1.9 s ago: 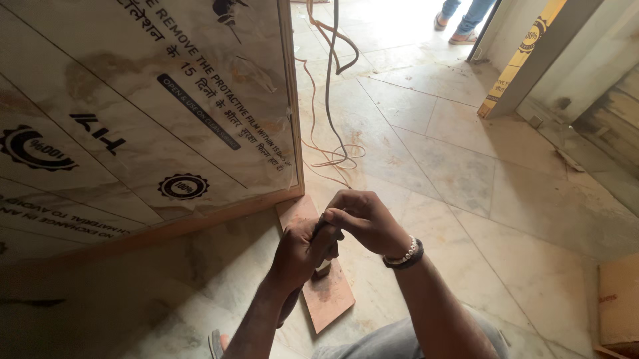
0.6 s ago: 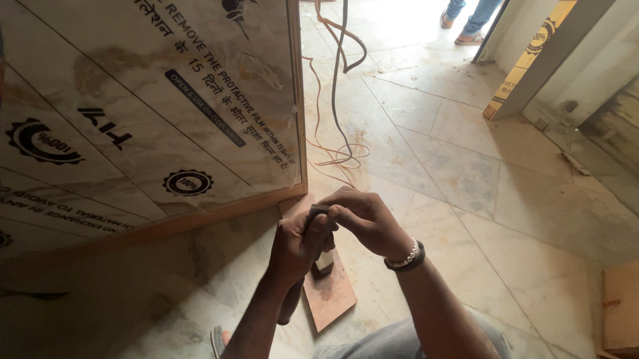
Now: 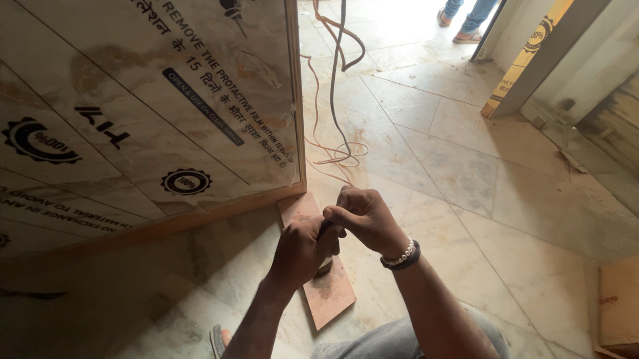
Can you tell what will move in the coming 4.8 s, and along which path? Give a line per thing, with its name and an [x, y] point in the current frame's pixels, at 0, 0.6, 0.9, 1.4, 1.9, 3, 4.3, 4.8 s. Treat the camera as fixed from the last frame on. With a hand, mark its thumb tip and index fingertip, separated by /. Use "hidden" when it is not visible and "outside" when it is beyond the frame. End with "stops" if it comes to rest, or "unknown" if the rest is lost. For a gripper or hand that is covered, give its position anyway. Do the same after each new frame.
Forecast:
wide chisel with reddish-brown wooden handle: [308, 257] [306, 258] [302, 260] [295, 252] [307, 263] [305, 259] [309, 252] [322, 255]
left hand: [340, 222]/[337, 238] [340, 226]/[339, 241] [335, 218]/[335, 238] [316, 209]/[324, 222] [317, 215]/[334, 228] [316, 213]/[329, 230] [328, 215]/[333, 233] [333, 225]/[347, 227]
right hand: [328, 211]/[347, 223] [330, 211]/[343, 224] [331, 212]/[332, 221] [336, 200]/[334, 204] [336, 221]/[314, 200] [333, 217]/[313, 205] [326, 211]/[328, 219] [335, 205]/[336, 208]

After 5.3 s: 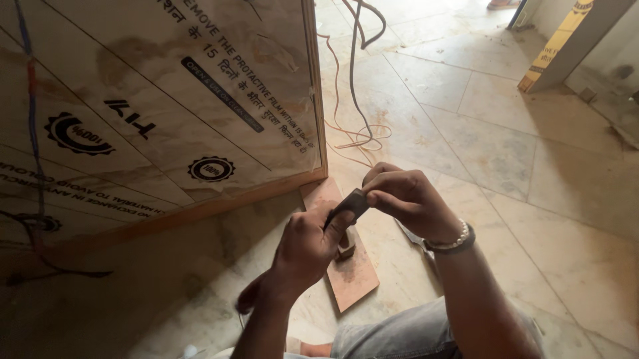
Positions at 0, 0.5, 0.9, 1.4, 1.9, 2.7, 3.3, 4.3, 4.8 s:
wide chisel with reddish-brown wooden handle: [305, 247] [298, 257] [299, 243] [326, 231] [327, 230] [328, 233] [328, 236] [325, 231] [324, 230]
left hand: [352, 210]/[345, 222] [348, 218]/[339, 237] [347, 197]/[335, 206] [344, 206]/[333, 188] [345, 208]/[336, 188] [344, 207]/[333, 188] [345, 208]/[332, 187] [338, 201]/[334, 188] [338, 204]/[330, 190]
right hand: [370, 198]/[365, 201] [359, 197]/[365, 206] [346, 187]/[344, 172] [340, 181]/[337, 169] [344, 177]/[336, 171] [342, 179]/[332, 174] [340, 180]/[331, 172] stops

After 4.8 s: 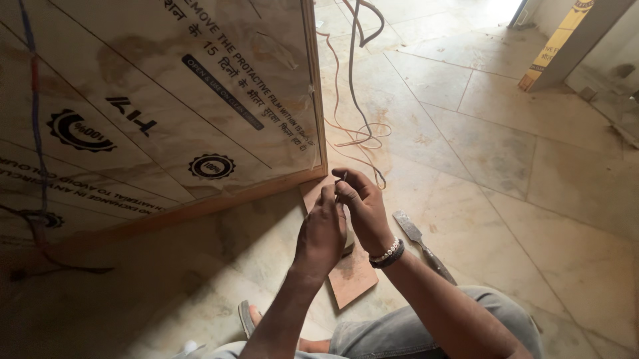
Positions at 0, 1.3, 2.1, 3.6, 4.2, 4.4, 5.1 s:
wide chisel with reddish-brown wooden handle: [326, 231] [320, 251] [288, 272] [285, 283] [318, 245] [331, 252] [336, 252]
left hand: [341, 206]/[333, 192] [344, 208]/[342, 194] [334, 251]/[321, 274] [336, 267]/[321, 289] [309, 217]/[322, 227] [316, 225]/[327, 229] [315, 229]/[311, 244]
right hand: [341, 184]/[334, 172] [354, 194]/[336, 186] [346, 266]/[337, 267] [341, 236]/[343, 254] [341, 224]/[330, 253] [330, 253]/[332, 275] [332, 252]/[341, 273]

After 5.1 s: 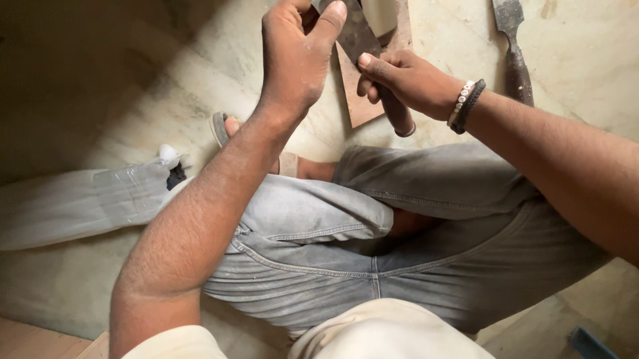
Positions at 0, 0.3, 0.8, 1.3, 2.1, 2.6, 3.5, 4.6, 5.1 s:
wide chisel with reddish-brown wooden handle: [371, 62] [372, 67] [387, 51] [449, 34] [480, 17] [488, 9] [488, 1] [422, 7] outside
left hand: [340, 4]/[325, 40] outside/[340, 27] outside/[339, 9] outside [374, 85]/[370, 18] [377, 85]/[377, 15] [366, 86]/[378, 17] [367, 85]/[377, 2] [390, 60]/outside
right hand: [365, 56]/[372, 96] [363, 58]/[360, 90] [392, 2]/[363, 57] [407, 10]/[395, 14] [413, 29]/[430, 13] [413, 24]/[422, 14] [411, 24]/[413, 13] [412, 14]/[404, 8] unknown

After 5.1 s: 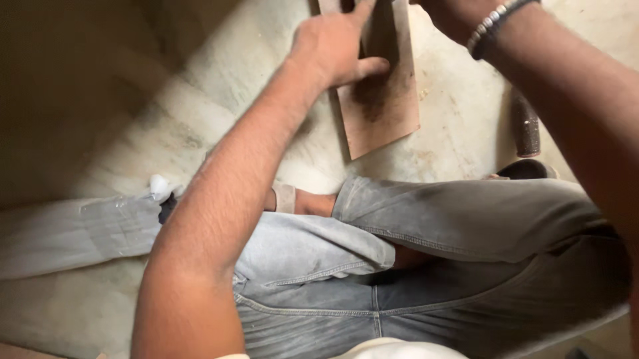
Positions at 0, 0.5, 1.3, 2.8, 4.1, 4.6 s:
wide chisel with reddish-brown wooden handle: outside outside [483, 3] [396, 167] [407, 162] [409, 166]
left hand: [383, 77]/outside [384, 67]/outside [350, 55]/outside [333, 113]/[334, 126] [290, 84]/[323, 111] [334, 121]/[334, 113]

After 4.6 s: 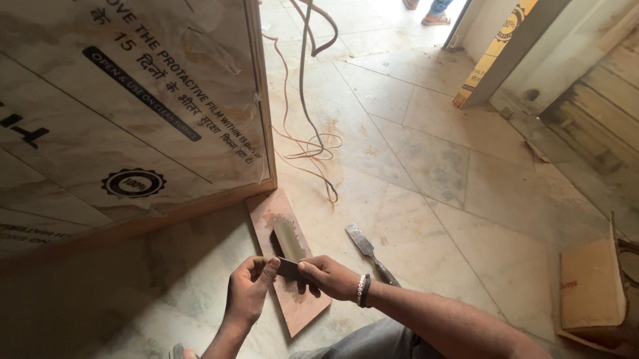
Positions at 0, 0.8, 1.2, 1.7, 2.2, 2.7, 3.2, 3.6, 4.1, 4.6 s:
left hand: [275, 262]/[275, 266] [271, 260]/[273, 263] [262, 255]/[270, 259] [283, 266]/[283, 268] [280, 266]/[281, 267] [274, 264]/[275, 266] [270, 262]/[274, 265] [277, 266]/[279, 268] [270, 262]/[271, 266] [281, 268]/[282, 269]

